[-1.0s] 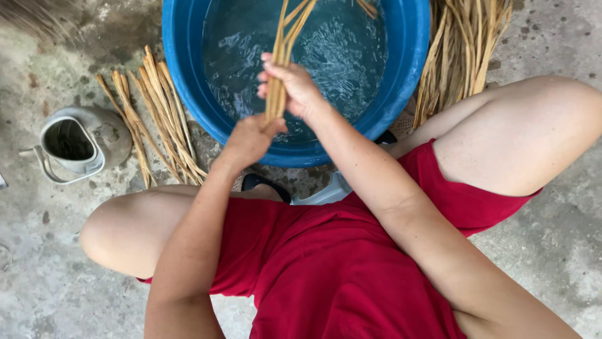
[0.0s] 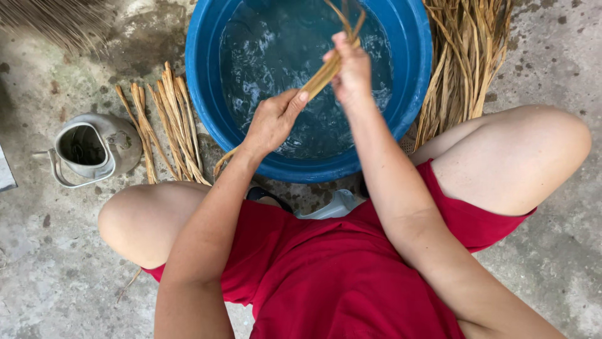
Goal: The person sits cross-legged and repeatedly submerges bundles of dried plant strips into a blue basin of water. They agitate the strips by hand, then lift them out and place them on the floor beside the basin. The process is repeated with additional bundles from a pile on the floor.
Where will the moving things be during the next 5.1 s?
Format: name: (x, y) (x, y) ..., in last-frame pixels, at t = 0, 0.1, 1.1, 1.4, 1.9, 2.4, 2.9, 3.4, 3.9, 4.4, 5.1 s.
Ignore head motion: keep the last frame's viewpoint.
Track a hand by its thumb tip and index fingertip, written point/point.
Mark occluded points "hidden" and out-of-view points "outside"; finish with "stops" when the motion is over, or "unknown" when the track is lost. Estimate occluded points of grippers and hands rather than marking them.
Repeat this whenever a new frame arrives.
bundle of dried tan plant strips: (315, 85) (312, 90) (246, 71) (307, 101) (265, 81) (299, 96) (294, 90) (247, 71) (259, 80) (282, 74) (315, 80)
left hand: (305, 96)/(303, 102) (297, 106)/(296, 108) (253, 77)/(261, 75) (307, 107)/(308, 108) (260, 98)/(267, 107) (297, 115)/(300, 114) (268, 116)/(276, 121) (254, 71)/(267, 66) (241, 52)/(252, 47) (262, 62)/(272, 61) (305, 108)/(313, 118)
right hand: (339, 32)/(334, 39) (374, 25)/(363, 28) (374, 19)/(340, 20) (301, 57)/(297, 48) (402, 24)/(384, 26) (301, 57)/(294, 54) (357, 27)/(357, 14) (341, 38)/(318, 26) (264, 98)/(260, 106) (280, 84)/(275, 101) (315, 63)/(305, 64)

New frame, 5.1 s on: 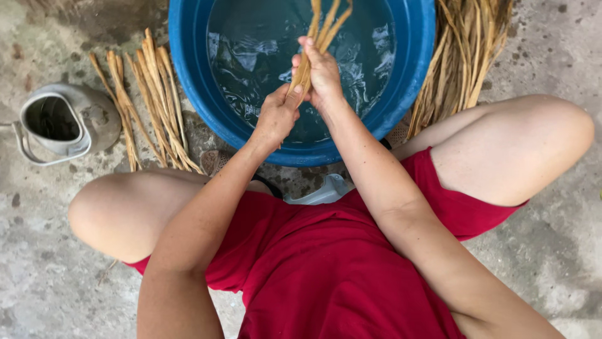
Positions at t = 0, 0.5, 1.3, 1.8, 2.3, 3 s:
bundle of dried tan plant strips: (309, 58) (291, 49) (297, 58) (287, 61) (310, 63) (287, 54)
left hand: (299, 88)/(306, 99) (282, 85)/(290, 100) (301, 103)/(303, 127) (291, 92)/(298, 100) (296, 100)/(306, 104) (284, 87)/(300, 93)
right hand: (310, 40)/(299, 40) (289, 49)/(283, 39) (294, 55)/(287, 55) (290, 47)/(284, 34) (355, 16)/(331, 22) (282, 53)/(272, 44)

